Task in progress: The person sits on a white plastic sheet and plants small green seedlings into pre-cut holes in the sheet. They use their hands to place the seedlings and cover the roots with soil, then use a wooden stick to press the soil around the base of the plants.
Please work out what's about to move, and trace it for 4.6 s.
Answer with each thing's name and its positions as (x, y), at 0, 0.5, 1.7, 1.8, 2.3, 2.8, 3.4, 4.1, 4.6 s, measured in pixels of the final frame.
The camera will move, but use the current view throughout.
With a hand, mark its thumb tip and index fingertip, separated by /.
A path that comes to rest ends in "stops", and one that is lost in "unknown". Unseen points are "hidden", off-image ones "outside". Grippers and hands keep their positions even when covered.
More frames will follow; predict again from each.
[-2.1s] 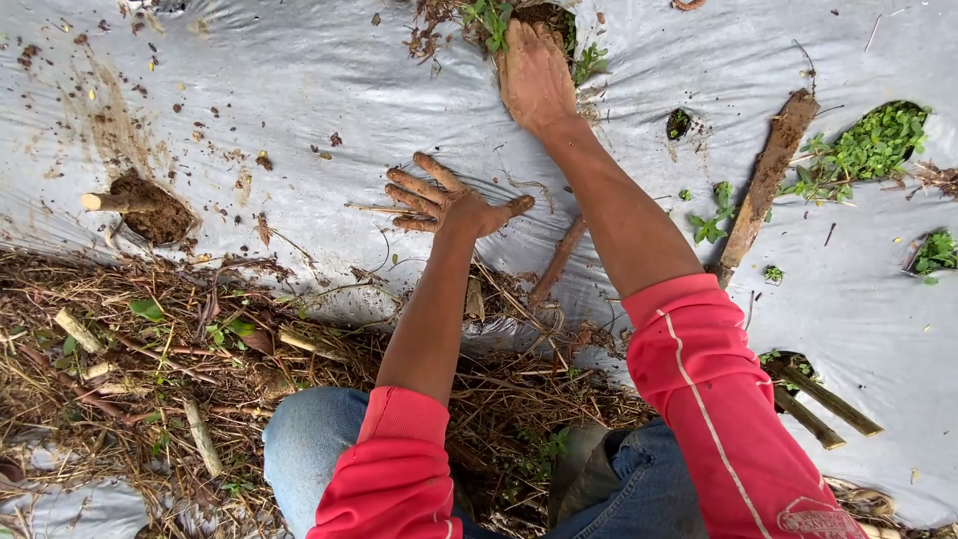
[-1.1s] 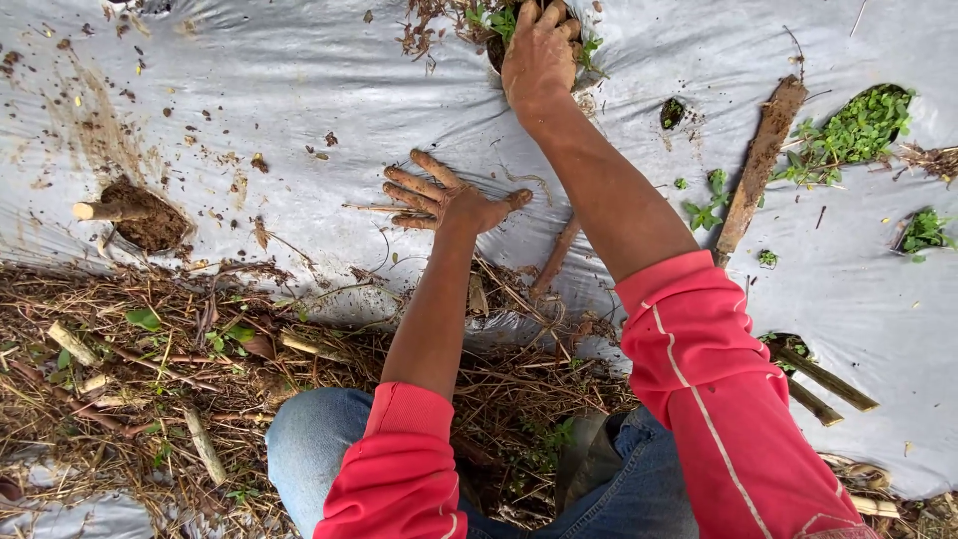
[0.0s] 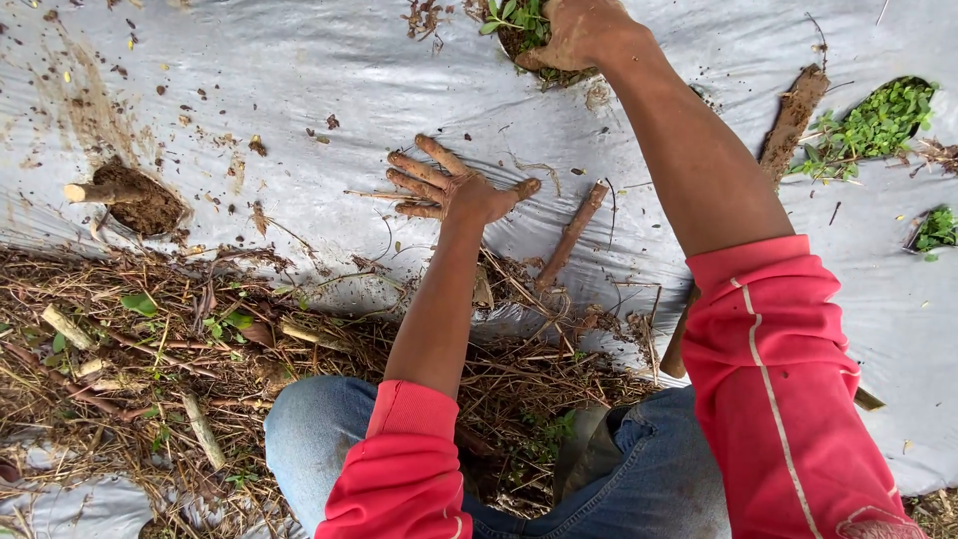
clump of green plants with soil: (522, 21) (530, 17) (606, 25) (613, 25) (568, 75) (524, 58) (564, 63) (526, 64) (532, 60)
right hand: (524, 64)/(561, 35) (530, 29)/outside unknown

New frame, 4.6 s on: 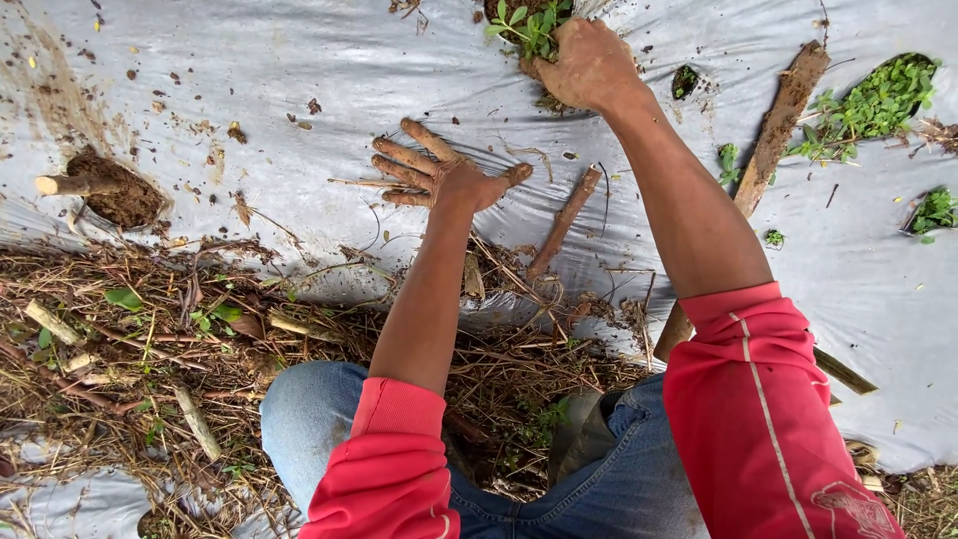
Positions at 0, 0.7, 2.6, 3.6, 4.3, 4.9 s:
clump of green plants with soil: (531, 33) (580, 44) hidden outside (438, 257) (401, 387)
left hand: (527, 165)/(403, 125) (524, 164)/(401, 122) (524, 162)/(400, 128) (517, 176)/(392, 139) (364, 347)/(350, 314) (358, 390)/(345, 362)
right hand: (534, 64)/(565, 63) outside unknown

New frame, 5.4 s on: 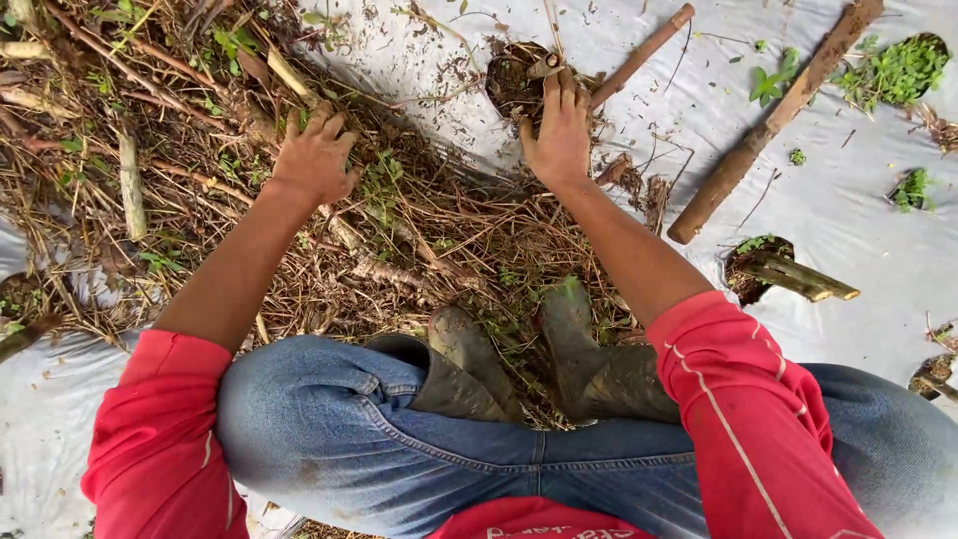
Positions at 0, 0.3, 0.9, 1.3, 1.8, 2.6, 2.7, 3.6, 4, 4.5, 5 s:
muddy wooden-handled digging blade: (768, 130) (768, 130) (768, 130) (768, 130) (768, 130) (768, 130) (768, 130) (768, 130) (768, 130) (768, 130) (770, 99)
short cut stem stump with roots: (546, 66) (546, 66) (546, 66) (546, 66) (522, 88) (534, 106) (534, 106) (519, 134) (428, 70) (149, 76) (145, 99)
left hand: (357, 168)/(352, 129) (395, 113)/(391, 82) (489, 80)/(511, 53) (382, 141)/(384, 133) (499, 87)/(503, 54) (533, 112)/(544, 97) (534, 117)/(549, 99) (518, 149)/(534, 132) (418, 83)/(426, 62) (117, 68)/(119, 70) (156, 101)/(49, 81)
right hand: (527, 122)/(558, 76) (525, 103)/(552, 74) (534, 98)/(546, 75) (429, 185)/(422, 177) (529, 78)/(524, 77) (530, 71)/(527, 99) (527, 71)/(528, 96) (527, 88)/(521, 107) (469, 95)/(466, 92) (587, 64)/(598, 62) (735, 120)/(802, 122)

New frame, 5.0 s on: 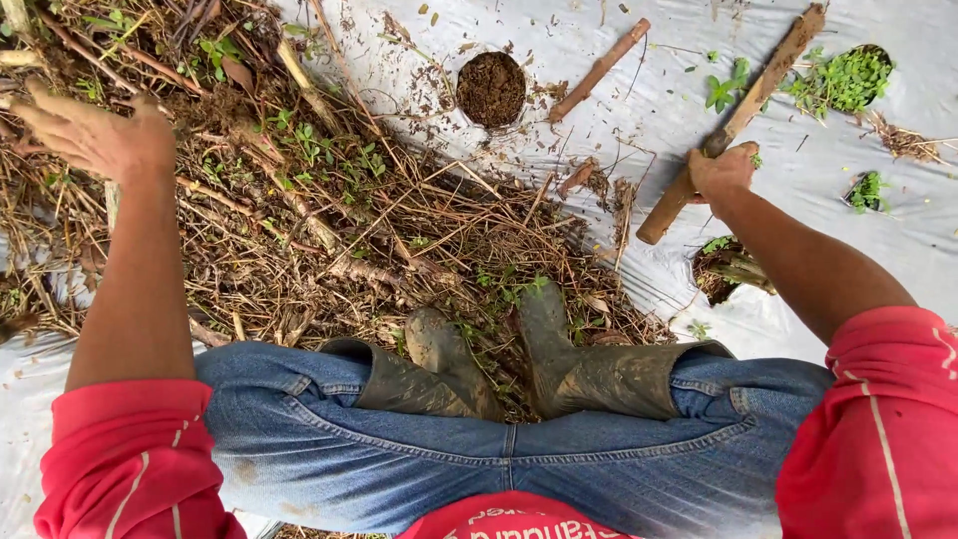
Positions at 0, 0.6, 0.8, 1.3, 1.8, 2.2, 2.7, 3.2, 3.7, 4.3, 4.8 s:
muddy wooden-handled digging blade: (728, 133) (609, 159) (536, 182) (469, 115) (319, 132) (508, 55) (546, 41) (448, 135) (568, 29) (498, 43) (470, 91)
short cut stem stump with roots: (127, 114) (68, 162) stops
left hand: (135, 116)/(23, 92) (208, 80)/(112, 38) (212, 81)/(113, 44) (228, 97)/(136, 47) (236, 109)/(160, 38) (231, 104)/(162, 35) (229, 104)/(161, 34) (237, 115)/(172, 46) (226, 103)/(161, 33) (215, 119)/(150, 52) (220, 98)/(173, 69)
right hand: (698, 151)/(756, 154) (654, 171)/(635, 159) (569, 187)/(561, 186) (638, 141)/(578, 74) (328, 130)/(354, 114) (562, 16)/outside outside (430, 118)/(458, 119) outside outside (562, 71)/(546, 44)

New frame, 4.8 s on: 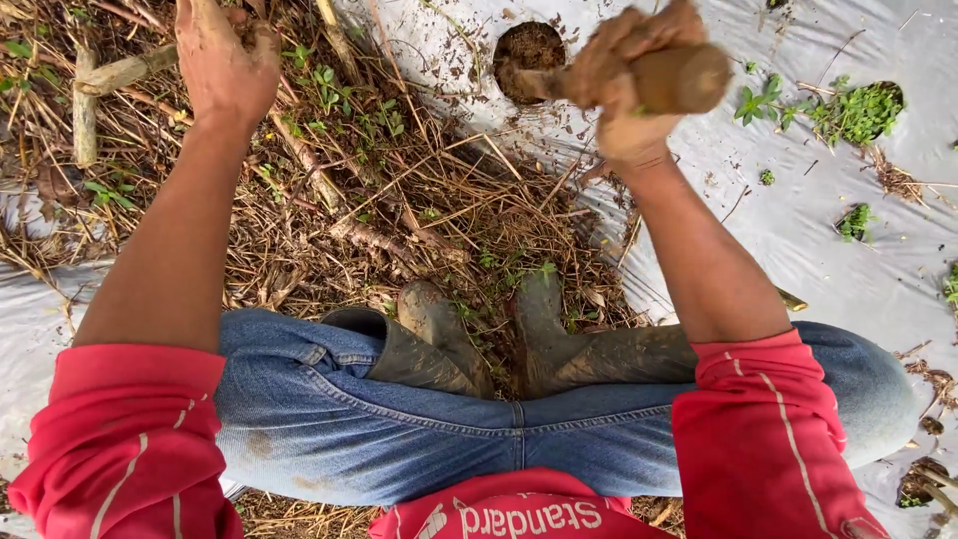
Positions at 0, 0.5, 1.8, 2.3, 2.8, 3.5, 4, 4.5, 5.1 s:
muddy wooden-handled digging blade: (584, 84) (576, 63) (632, 39) (621, 101) (617, 116) (599, 54) (635, 36) (690, 66) (749, 98)
left hand: (267, 35)/outside (266, 32)/(234, 10) (282, 41)/(262, 9) (283, 45)/(261, 6) (277, 56)/outside (278, 57)/outside (283, 63)/outside (314, 59)/outside (440, 87)/(449, 49)
right hand: (659, 80)/(654, 51) (609, 47)/(644, 1) (736, 4)/outside (675, 69)/(654, 58) (643, 54)/(618, 55) (676, 28)/(761, 22) outside unknown

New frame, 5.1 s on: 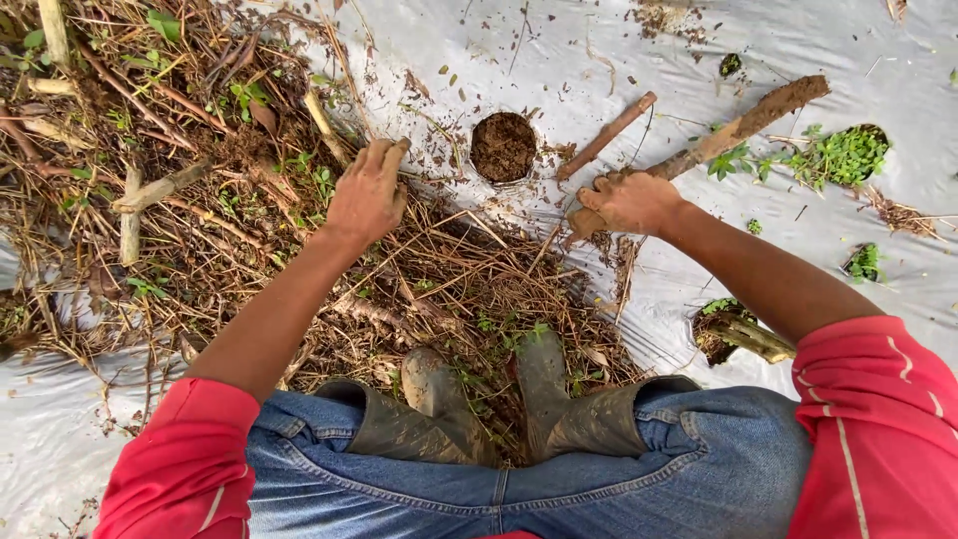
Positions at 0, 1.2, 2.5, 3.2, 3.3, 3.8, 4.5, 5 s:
handful of dark soil: hidden (507, 131) (500, 141) (502, 131) (502, 132) (498, 138) (515, 98) (512, 18)
left hand: (399, 180)/(403, 147) (492, 177)/(477, 115) (517, 185)/(487, 138) (519, 183)/(492, 141) (517, 181)/(490, 139) (516, 186)/(488, 144) (523, 147)/(499, 102) (489, 53)/outside
right hand: (607, 211)/(586, 190) (531, 174)/(534, 182) (507, 169)/(506, 134) (503, 166)/(518, 163) (503, 170)/(516, 167) (511, 177)/(521, 172) (506, 121)/(514, 86) (523, 23)/outside

